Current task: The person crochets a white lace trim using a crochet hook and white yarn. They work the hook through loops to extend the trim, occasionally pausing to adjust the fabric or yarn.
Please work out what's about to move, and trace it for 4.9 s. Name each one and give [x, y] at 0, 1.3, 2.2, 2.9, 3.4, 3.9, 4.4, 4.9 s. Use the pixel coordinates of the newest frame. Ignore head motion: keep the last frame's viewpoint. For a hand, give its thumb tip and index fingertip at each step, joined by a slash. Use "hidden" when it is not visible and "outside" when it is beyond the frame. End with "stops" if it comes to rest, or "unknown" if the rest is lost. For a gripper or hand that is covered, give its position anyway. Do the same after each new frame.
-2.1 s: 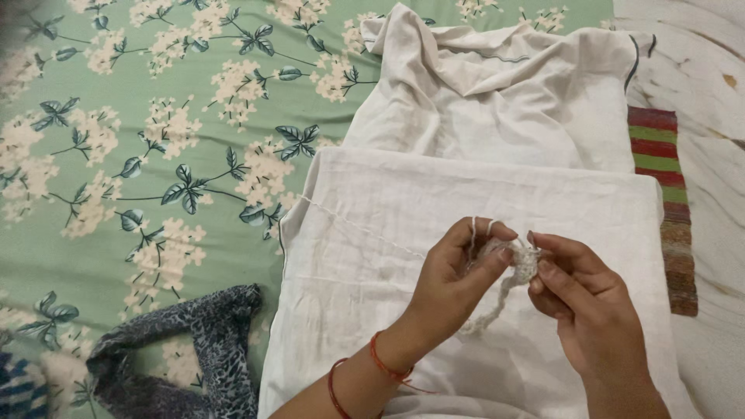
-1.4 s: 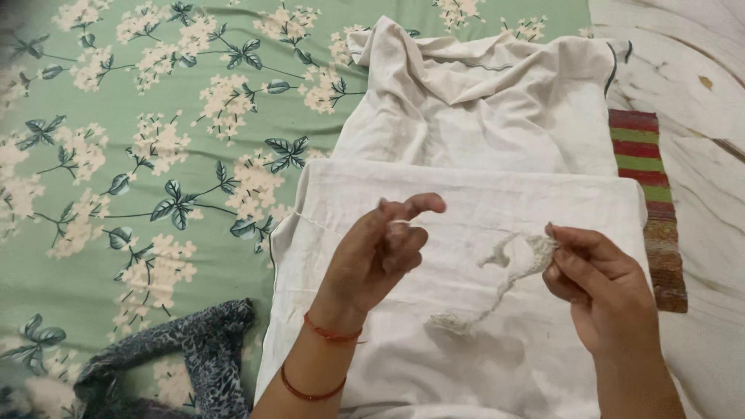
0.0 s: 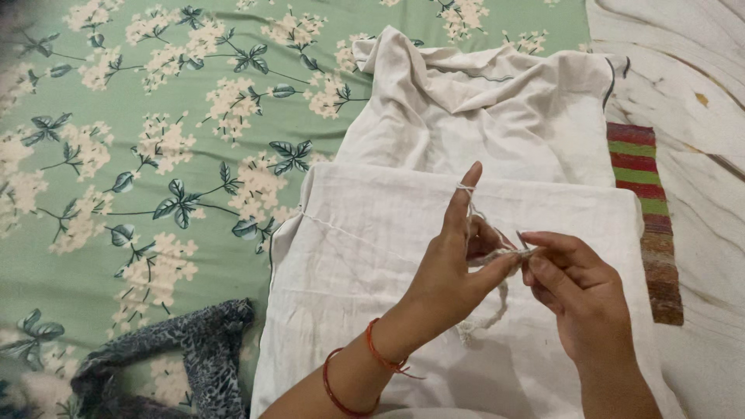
white crocheted lace trim: [503, 270] [483, 280] [471, 288] [490, 277] [491, 276] [490, 274] [495, 282] [490, 275]
metal crochet hook: [525, 247] [512, 253] [532, 264] [522, 261] [516, 258] [513, 257] [513, 256] [504, 251]
left hand: [516, 257]/[470, 164] [495, 259]/[465, 175] [505, 270]/[517, 211] [496, 260]/[507, 213] [496, 253]/[500, 213] [494, 253]/[499, 216] [499, 271]/[497, 228] [488, 250]/[489, 232]
right hand: [538, 263]/[530, 240] [531, 269]/[526, 249] [547, 276]/[535, 251] [542, 279]/[531, 259] [538, 278]/[526, 258] [537, 281]/[526, 255] [524, 276]/[522, 256] [539, 283]/[517, 251]

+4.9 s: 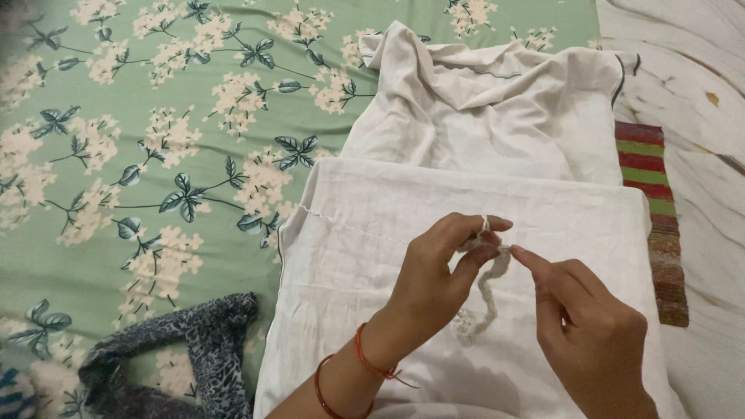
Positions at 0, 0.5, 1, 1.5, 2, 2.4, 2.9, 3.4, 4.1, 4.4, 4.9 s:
white crocheted lace trim: [494, 271] [508, 273] [506, 274] [543, 262] [538, 266] [537, 269] [519, 270] [519, 273] [509, 302] [501, 257] [496, 277]
metal crochet hook: [508, 248] [524, 256] [534, 251] [579, 237] [575, 239] [558, 250] [534, 255] [533, 254] [529, 238] [524, 248] [519, 243]
white yarn strand: [361, 234] [367, 234] [365, 235] [341, 225] [349, 230] [357, 225] [379, 231] [377, 233] [374, 235] stops
left hand: [492, 246]/[494, 228] [507, 248]/[515, 223] [505, 257]/[513, 236] [433, 215]/[447, 230] [460, 239]/[430, 269] [485, 243]/[475, 246] [527, 257]/[532, 201] [523, 261]/[536, 209] [516, 267]/[533, 242] [524, 259]/[519, 213] [508, 253]/[506, 209]
right hand: [543, 280]/[521, 247] [544, 280]/[531, 257] [550, 269]/[535, 248] [593, 257]/[580, 236] [589, 256]/[578, 235] [574, 268]/[564, 248] [547, 268]/[536, 247] [540, 266]/[530, 243] [540, 254]/[531, 237] [532, 262]/[524, 242] [530, 261]/[530, 243]

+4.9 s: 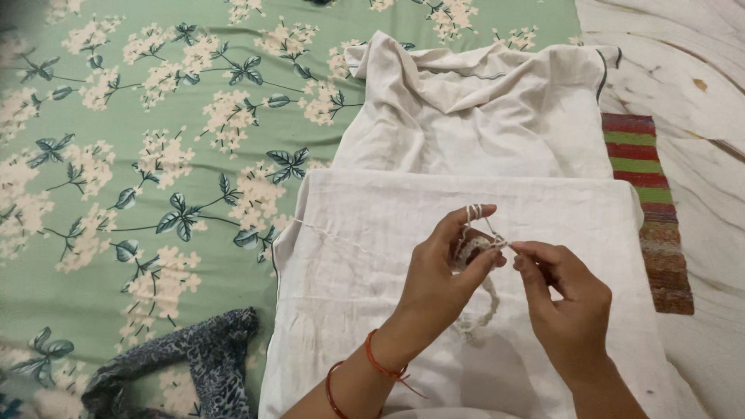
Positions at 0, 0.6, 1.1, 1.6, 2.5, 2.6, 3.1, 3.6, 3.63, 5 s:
white crocheted lace trim: [487, 279] [468, 280] [528, 268] [547, 262] [527, 276] [523, 278] [524, 273] [524, 271] [523, 271] [499, 270]
metal crochet hook: [508, 243] [503, 266] [557, 236] [580, 235] [540, 250] [537, 251] [543, 246] [550, 248] [547, 249] [527, 256]
white yarn strand: [359, 246] [351, 239] [349, 248] [337, 236] [348, 248] [349, 247] [340, 241] [350, 240] [352, 244] [355, 245]
left hand: [495, 254]/[491, 210] [473, 241]/[484, 231] [461, 227]/[471, 235] [407, 199]/[426, 230] [480, 237]/[447, 287] [462, 224]/[448, 285] [419, 214]/[449, 188] [469, 237]/[496, 219] [481, 244]/[498, 209] [492, 246]/[483, 198]
right hand: [520, 261]/[519, 243] [523, 283]/[516, 267] [560, 250]/[548, 242] [584, 246]/[574, 242] [557, 258]/[544, 253] [549, 260]/[537, 255] [554, 261]/[546, 253] [557, 258]/[546, 249] [556, 258]/[544, 249] [540, 272]/[529, 250]

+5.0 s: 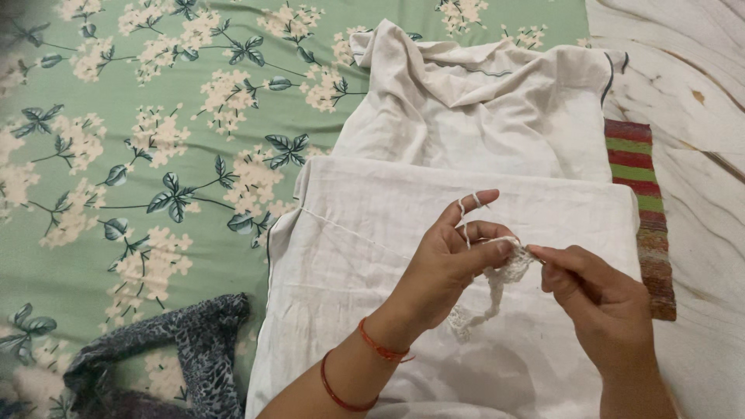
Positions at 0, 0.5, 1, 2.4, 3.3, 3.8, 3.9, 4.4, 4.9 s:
white crocheted lace trim: [506, 269] [503, 269] [503, 269] [492, 265] [488, 266] [501, 278] [504, 276] [507, 267] [509, 255]
metal crochet hook: [534, 256] [526, 253] [525, 254] [511, 248] [520, 249] [516, 250] [522, 250] [517, 244] [522, 233]
left hand: [503, 244]/[494, 196] [504, 245]/[490, 196] [500, 244]/[487, 197] [495, 249]/[481, 203] [506, 254]/[496, 219] [505, 262]/[503, 225] [510, 264]/[511, 242] [500, 250]/[503, 207] [475, 228]/[482, 220]
right hand: [547, 273]/[536, 250] [545, 272]/[534, 246] [547, 273]/[534, 247] [535, 275]/[523, 243] [538, 266]/[523, 245] [532, 269]/[519, 244] [533, 260]/[522, 239] [528, 256]/[518, 238] [534, 251]/[526, 232]

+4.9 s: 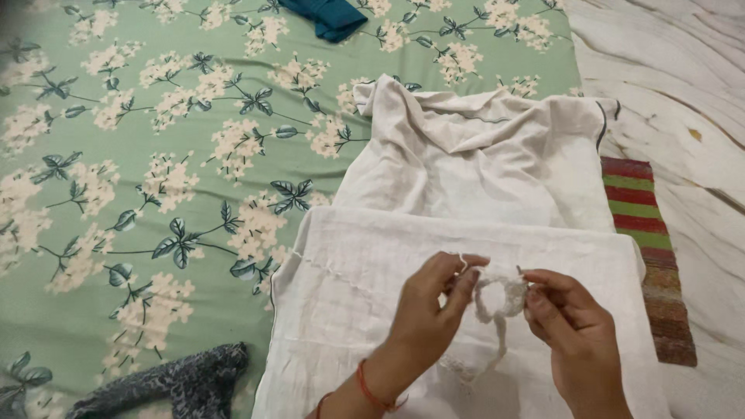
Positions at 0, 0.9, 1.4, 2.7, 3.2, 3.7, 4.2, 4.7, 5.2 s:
white crocheted lace trim: [510, 299] [488, 287] [475, 293] [488, 296] [487, 296] [489, 289] [489, 290] [500, 303] [500, 295]
metal crochet hook: [523, 277] [508, 273] [501, 275] [511, 284] [507, 281] [500, 268] stops
white yarn strand: [349, 283] [359, 263] stops
left hand: [473, 275]/[481, 266] [495, 271]/[455, 195] [483, 271]/[465, 203] [483, 271]/[490, 237] [485, 270]/[488, 237] [487, 274]/[487, 238] [481, 269]/[481, 236] [497, 290]/[505, 273] [488, 283]/[481, 240]
right hand: [536, 296]/[526, 276] [515, 284]/[519, 268] [518, 287]/[514, 271] [532, 302]/[522, 284] [530, 299]/[519, 279] [526, 294]/[514, 270] [529, 296]/[515, 273] [511, 291]/[501, 272] [518, 290]/[507, 271]

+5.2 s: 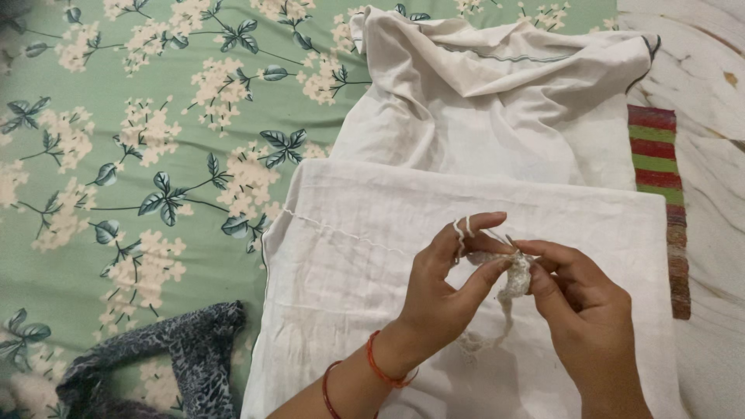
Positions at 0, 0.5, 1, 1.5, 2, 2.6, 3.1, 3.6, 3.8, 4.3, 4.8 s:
white crocheted lace trim: [516, 277] [512, 303] [510, 273] [497, 271] [518, 268] [527, 264] [500, 269] [500, 262] [502, 267] [505, 286] [480, 306]
metal crochet hook: [517, 249] [521, 243] [529, 259] [520, 254] [545, 261] [540, 258] [523, 253] [533, 257] [529, 259] [528, 254] [522, 273]
left hand: [505, 265]/[500, 216] [519, 279]/[529, 266] [502, 250]/[502, 205] [495, 244]/[499, 212] [511, 259]/[518, 232] [521, 266]/[532, 245] [521, 274]/[523, 210] [516, 269]/[522, 231] [514, 263]/[516, 238] [510, 264]/[515, 227] [501, 275]/[518, 243]
right hand: [535, 271]/[525, 249] [537, 266]/[526, 247] [537, 274]/[535, 253] [543, 279]/[534, 250] [560, 278]/[546, 253] [547, 268]/[536, 248] [540, 271]/[537, 252] [542, 272]/[535, 248] [539, 273]/[531, 251] [539, 272]/[538, 251] [546, 291]/[536, 266]

